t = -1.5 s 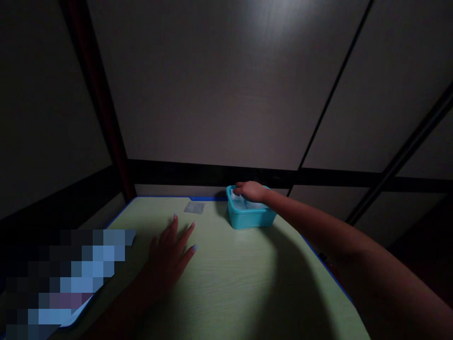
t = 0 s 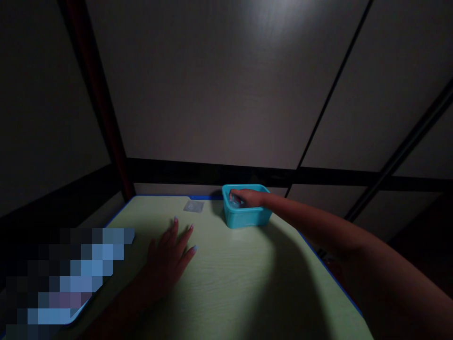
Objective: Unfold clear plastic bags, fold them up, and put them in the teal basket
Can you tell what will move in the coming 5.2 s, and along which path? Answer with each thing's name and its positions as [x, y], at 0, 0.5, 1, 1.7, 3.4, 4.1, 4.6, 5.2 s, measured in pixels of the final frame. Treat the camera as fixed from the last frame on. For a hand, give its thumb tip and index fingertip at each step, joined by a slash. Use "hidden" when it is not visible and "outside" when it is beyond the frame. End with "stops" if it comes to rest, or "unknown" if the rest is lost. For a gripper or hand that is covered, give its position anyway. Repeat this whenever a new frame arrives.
clear plastic bag: [194, 206] [194, 206] [194, 206] [194, 206] [201, 286] [195, 232] [210, 248] [210, 266]
left hand: [190, 248]/[191, 229] [189, 248]/[191, 230] [191, 248]/[192, 230] [191, 241]/[186, 224] [211, 252]/[213, 258] [183, 224]/[181, 223] [193, 236]/[189, 232] [199, 239]/[197, 244]
right hand: [241, 209]/[232, 201] [238, 209]/[233, 208] [235, 209]/[231, 209] [200, 174]/[202, 176] [207, 252]/[215, 259] [217, 252]/[224, 253] [242, 220]/[244, 223] [211, 254]/[211, 255]

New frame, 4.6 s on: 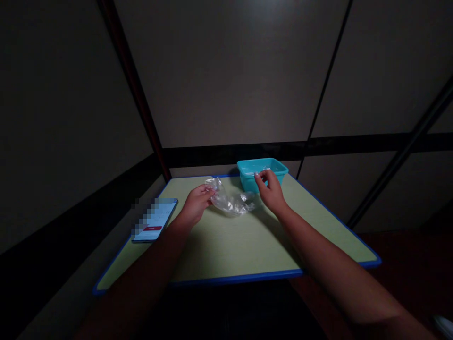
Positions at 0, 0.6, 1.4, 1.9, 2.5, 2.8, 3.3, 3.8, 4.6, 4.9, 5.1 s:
clear plastic bag: [231, 199] [232, 210] [231, 208] [226, 211] [232, 207] [231, 201] [230, 211] [236, 214] [230, 211] stops
left hand: [217, 190]/[215, 190] [222, 190]/[221, 197] [225, 196]/[222, 197] [211, 188]/[210, 192] [224, 206]/[225, 200] [215, 195]/[214, 195] [220, 201]/[218, 200] [233, 206]/[234, 202] [223, 197]/[218, 203] [219, 189]/[221, 196] [223, 199]/[220, 199]
right hand: [252, 177]/[255, 181] [231, 200]/[232, 204] [241, 188]/[241, 202] [238, 190]/[243, 196] [239, 188]/[242, 196] [244, 183]/[244, 193] [242, 195]/[244, 202] [239, 204]/[238, 210] [238, 194]/[241, 200] stops

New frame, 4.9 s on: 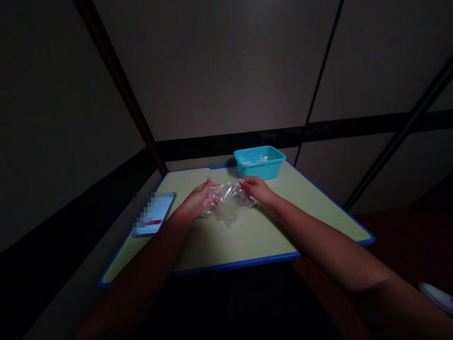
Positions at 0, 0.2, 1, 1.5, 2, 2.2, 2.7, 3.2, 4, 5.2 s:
left hand: [216, 180]/[219, 187] [221, 190]/[218, 190] [226, 205]/[227, 193] [207, 186]/[208, 180] [211, 182]/[209, 183] [212, 184]/[212, 179] [221, 220]/[218, 194] [222, 195]/[224, 202] [217, 192]/[220, 191] [220, 209]/[215, 188]
right hand: [236, 181]/[240, 189] [238, 181]/[239, 189] [244, 179]/[244, 187] [242, 176]/[242, 181] [244, 186]/[247, 190] [244, 188]/[248, 185] [239, 208]/[235, 192] [235, 208]/[231, 202] [239, 225]/[228, 214] [236, 220]/[231, 193]

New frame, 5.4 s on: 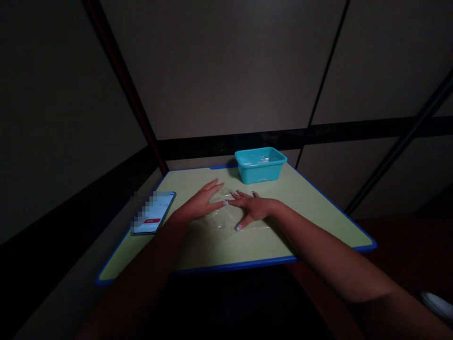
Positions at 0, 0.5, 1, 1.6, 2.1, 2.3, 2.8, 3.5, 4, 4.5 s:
left hand: [227, 206]/[224, 186] [226, 210]/[222, 188] [218, 192]/[212, 205] [206, 223]/[203, 220] [206, 221]/[204, 218] [209, 227]/[206, 222] [208, 218]/[195, 220] [241, 217]/[238, 194] [222, 196]/[213, 182] [226, 207]/[217, 185]

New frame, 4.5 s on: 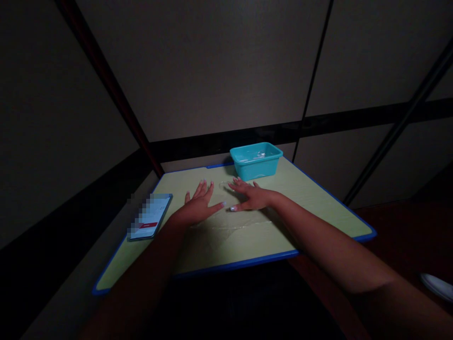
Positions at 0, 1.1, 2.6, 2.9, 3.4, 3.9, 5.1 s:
clear plastic bag: [225, 211] [221, 212] [226, 211] [226, 216] [224, 212] [219, 209] [214, 207]
left hand: [223, 206]/[214, 184] [218, 194]/[208, 180] [221, 223]/[220, 194] [225, 212]/[223, 193] [219, 206]/[213, 189] [212, 184]/[210, 171] [172, 166]/[194, 175]

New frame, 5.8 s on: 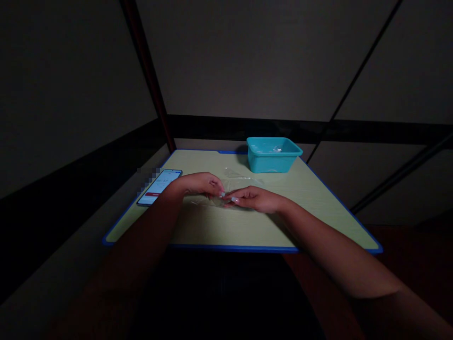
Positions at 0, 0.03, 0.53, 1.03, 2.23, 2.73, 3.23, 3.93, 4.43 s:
clear plastic bag: [227, 191] [227, 191] [228, 191] [225, 190] [232, 199] [232, 201] stops
left hand: [222, 195]/[223, 192] [222, 197]/[222, 194] [222, 197]/[220, 196] [217, 157]/[221, 167] [226, 193]/[221, 171] [226, 183]/[225, 172] [226, 181]/[228, 178] [220, 161]/[222, 166] [214, 154]/[222, 166]
right hand: [234, 203]/[222, 205] [234, 202]/[222, 205] [236, 202]/[230, 202] [233, 201]/[223, 204] [248, 185]/[254, 182] [246, 183]/[252, 183] [243, 180]/[243, 181] [240, 181]/[236, 181] [240, 183]/[235, 184]

